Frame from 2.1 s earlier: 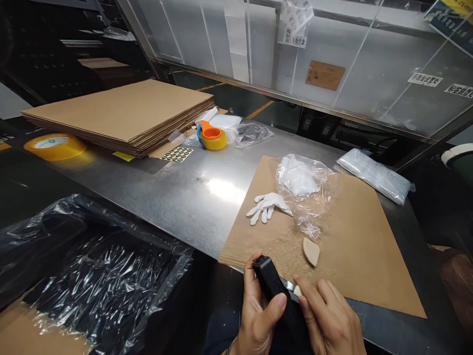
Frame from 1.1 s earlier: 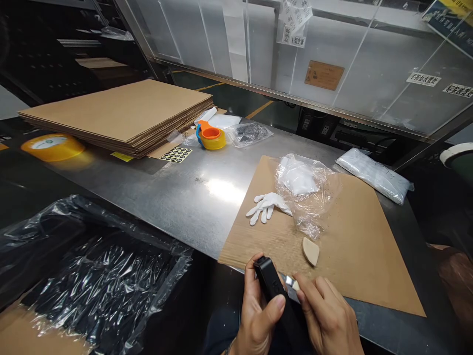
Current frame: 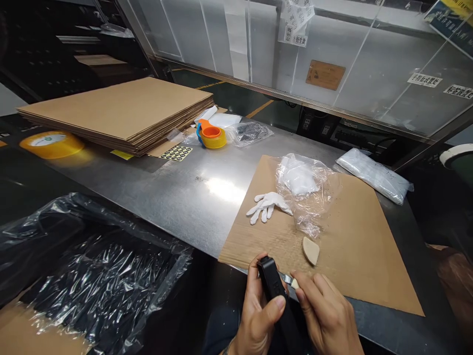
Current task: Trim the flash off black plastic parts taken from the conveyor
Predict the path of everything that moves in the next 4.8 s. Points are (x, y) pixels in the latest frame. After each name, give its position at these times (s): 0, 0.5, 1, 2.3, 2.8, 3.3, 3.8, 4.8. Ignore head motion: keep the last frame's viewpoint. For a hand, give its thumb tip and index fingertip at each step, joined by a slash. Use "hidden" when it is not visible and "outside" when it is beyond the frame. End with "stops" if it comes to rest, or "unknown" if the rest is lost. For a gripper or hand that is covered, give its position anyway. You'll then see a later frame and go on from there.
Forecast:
black plastic housing: (279, 301) (278, 301) (278, 301) (276, 302) (275, 302) (277, 308) (282, 319) (279, 309)
cream-handled trimming knife: (296, 284) (296, 283) (302, 276) (298, 290) (298, 288) (315, 291) (321, 293) (343, 250)
left hand: (282, 298)/(265, 257) (280, 298)/(267, 257) (280, 296)/(272, 257) (281, 294)/(265, 257) (280, 298)/(268, 257) (282, 303)/(277, 262) (291, 324)/(293, 277) (280, 288)/(290, 263)
right hand: (299, 293)/(290, 275) (300, 292)/(292, 273) (306, 284)/(296, 267) (303, 296)/(292, 281) (302, 294)/(293, 279) (299, 294)/(293, 274) (299, 290)/(290, 285) (340, 250)/(342, 243)

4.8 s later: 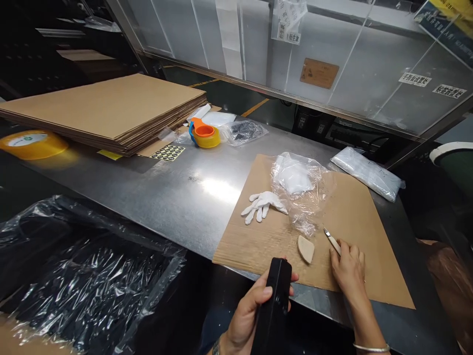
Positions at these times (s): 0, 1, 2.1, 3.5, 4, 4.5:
black plastic housing: (273, 309) (282, 288) (302, 305) hidden hidden (281, 248)
left hand: (273, 288)/(284, 262) (271, 261)/(257, 246) (294, 334)/(293, 307) unknown
right hand: (334, 247)/(336, 241) (293, 326)/(289, 290) (321, 244)/(303, 249) (297, 184)/(298, 182) (292, 187)/(293, 184) (301, 185)/(300, 184)

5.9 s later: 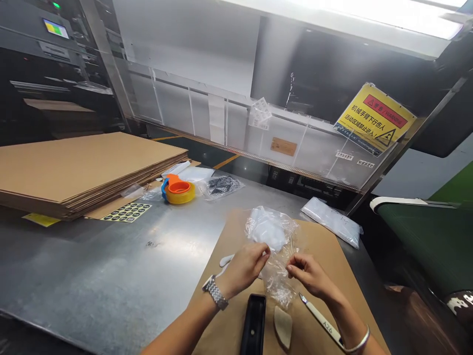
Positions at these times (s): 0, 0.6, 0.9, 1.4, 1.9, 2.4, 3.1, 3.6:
black plastic housing: (253, 328) (253, 328) (253, 328) (253, 328) (252, 336) outside outside outside
small clear plastic film: (276, 262) (265, 280) (248, 274) (233, 286) (210, 298) (215, 314) (227, 330) (231, 340)
left hand: (269, 255)/(269, 262) (256, 283)/(252, 298) (247, 290)/(244, 275) (232, 300)/(233, 301) (212, 306)/(220, 301) (223, 334)/(232, 327) outside/(240, 352) (221, 344)/(231, 346)
right hand: (285, 267)/(290, 275) (273, 278)/(273, 276) (262, 285)/(256, 291) (253, 299)/(245, 308) (257, 337)/(261, 344) outside outside/(242, 352) (241, 326)/(240, 343)

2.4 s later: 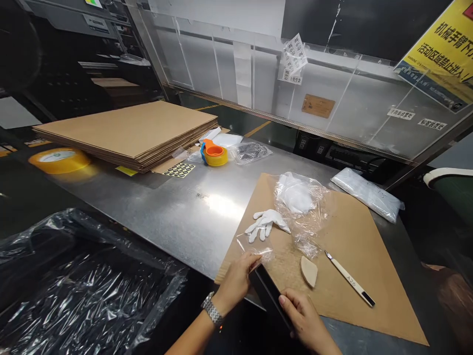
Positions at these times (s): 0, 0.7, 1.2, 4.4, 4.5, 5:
black plastic housing: (272, 299) (268, 281) (270, 283) hidden hidden hidden
black plastic housing: hidden hidden hidden (459, 220) (346, 260) (273, 305)
small clear plastic film: (253, 250) (263, 263) (268, 269) hidden hidden hidden
left hand: (260, 264)/(267, 262) (268, 280)/(274, 279) (262, 269)/(268, 273) (313, 256)/(305, 244) unknown
right hand: (279, 296)/(280, 315) (278, 286)/(275, 280) (275, 261)/(275, 273) (472, 234)/(470, 226) (368, 277)/(362, 250) (308, 281)/(305, 264)

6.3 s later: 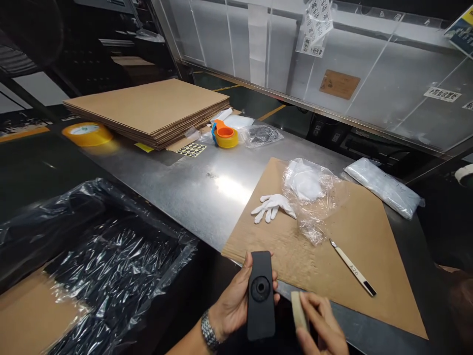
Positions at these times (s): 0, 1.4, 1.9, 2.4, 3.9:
black plastic housing: (260, 295) (263, 301) (257, 298) (270, 284) (275, 310)
beige wedge-shaped pad: (299, 313) (256, 327) (292, 285) (312, 261) (318, 262)
left hand: (256, 256)/(275, 257) (268, 266)/(278, 260) (257, 258)/(266, 264) (272, 289)/(270, 256) (273, 276)/(301, 309)
right hand: (300, 323)/(300, 292) (261, 352)/(252, 317) unknown

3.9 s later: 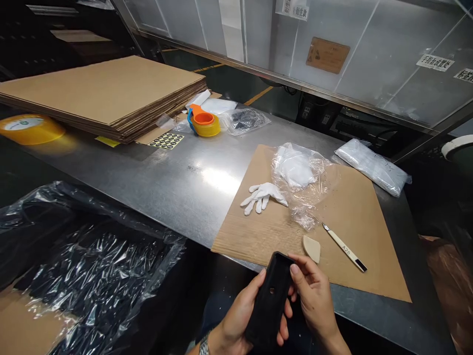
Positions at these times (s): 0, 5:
black plastic housing: (269, 301) (217, 276)
cream-handled trimming knife: (344, 248) (250, 328)
left hand: (266, 267)/(295, 296) (191, 284)/(208, 245)
right hand: (291, 267)/(286, 259) (262, 327)/(255, 315)

